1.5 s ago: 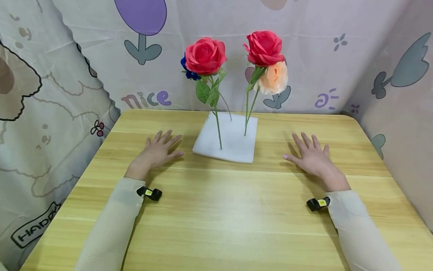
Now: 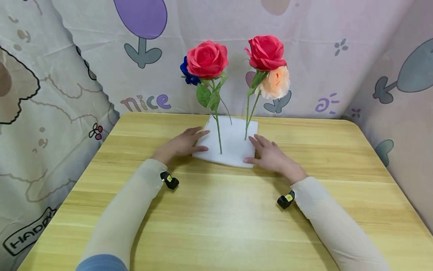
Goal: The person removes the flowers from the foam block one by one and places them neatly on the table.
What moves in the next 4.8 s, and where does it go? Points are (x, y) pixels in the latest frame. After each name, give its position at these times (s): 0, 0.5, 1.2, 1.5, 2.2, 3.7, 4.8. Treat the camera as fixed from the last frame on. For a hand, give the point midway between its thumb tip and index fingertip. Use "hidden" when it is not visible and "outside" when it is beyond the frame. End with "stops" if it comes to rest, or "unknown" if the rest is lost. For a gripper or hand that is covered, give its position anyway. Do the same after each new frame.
white foam block: (227, 142) (227, 144) (235, 150) (235, 151) (234, 153) stops
red rose with few leaves: (258, 78) (261, 80) (273, 88) (274, 90) stops
red rose with leafy stem: (214, 91) (214, 92) (229, 102) (229, 107) (228, 108) (226, 112) (226, 112)
left hand: (204, 140) (205, 144) (212, 155) (212, 158) stops
right hand: (243, 148) (243, 151) (254, 157) (255, 158) (252, 158) (250, 145) (250, 143)

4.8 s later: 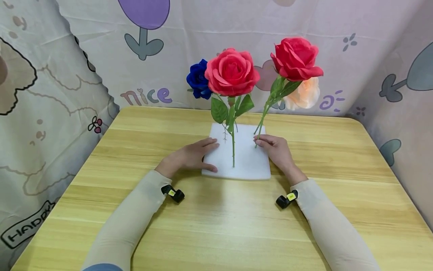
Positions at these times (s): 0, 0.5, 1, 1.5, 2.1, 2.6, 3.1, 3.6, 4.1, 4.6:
red rose with few leaves: (279, 89) (280, 87) (282, 85) (286, 76) (293, 63) (300, 54) (308, 48) (327, 53) (356, 61) (363, 72)
right hand: (253, 140) (253, 139) (254, 138) (255, 135) (259, 131) (260, 130) (265, 129) (279, 135) (305, 140) (312, 147)

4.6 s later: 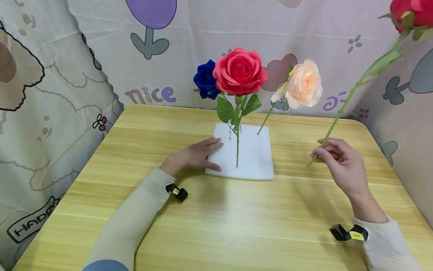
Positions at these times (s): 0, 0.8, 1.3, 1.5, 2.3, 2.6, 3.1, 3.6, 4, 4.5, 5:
red rose with few leaves: (369, 74) (362, 89) (336, 99) (323, 107) (296, 131) (293, 133) (291, 136) (289, 135) (290, 137) stops
right hand: (317, 148) (319, 157) (315, 160) (312, 164) (305, 178) (303, 181) (301, 182) (299, 178) stops

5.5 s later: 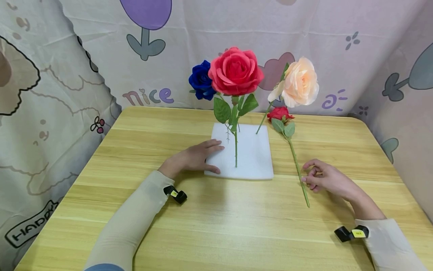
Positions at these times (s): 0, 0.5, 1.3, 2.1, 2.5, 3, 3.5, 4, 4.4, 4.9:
right hand: (300, 175) (297, 170) (267, 155) (240, 151) (233, 155) (231, 157) (230, 161) stops

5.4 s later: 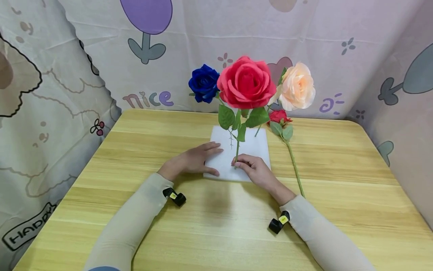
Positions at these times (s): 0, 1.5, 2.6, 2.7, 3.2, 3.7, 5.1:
red rose with leafy stem: (244, 115) (250, 87) (286, 66) (291, 66) (331, 74) (359, 81) (323, 118)
right hand: (230, 165) (235, 157) (262, 148) (265, 149) (290, 155) (311, 158) (319, 175)

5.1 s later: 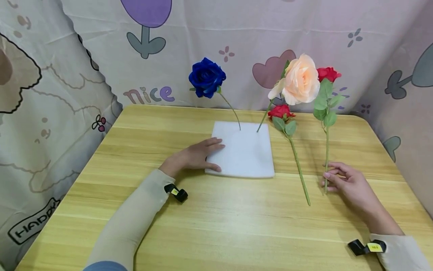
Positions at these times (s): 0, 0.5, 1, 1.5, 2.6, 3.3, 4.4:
red rose with leafy stem: (327, 113) (316, 130) (314, 137) stops
right hand: (323, 172) (325, 179) (324, 185) (324, 189) (329, 188) (328, 171) (281, 142)

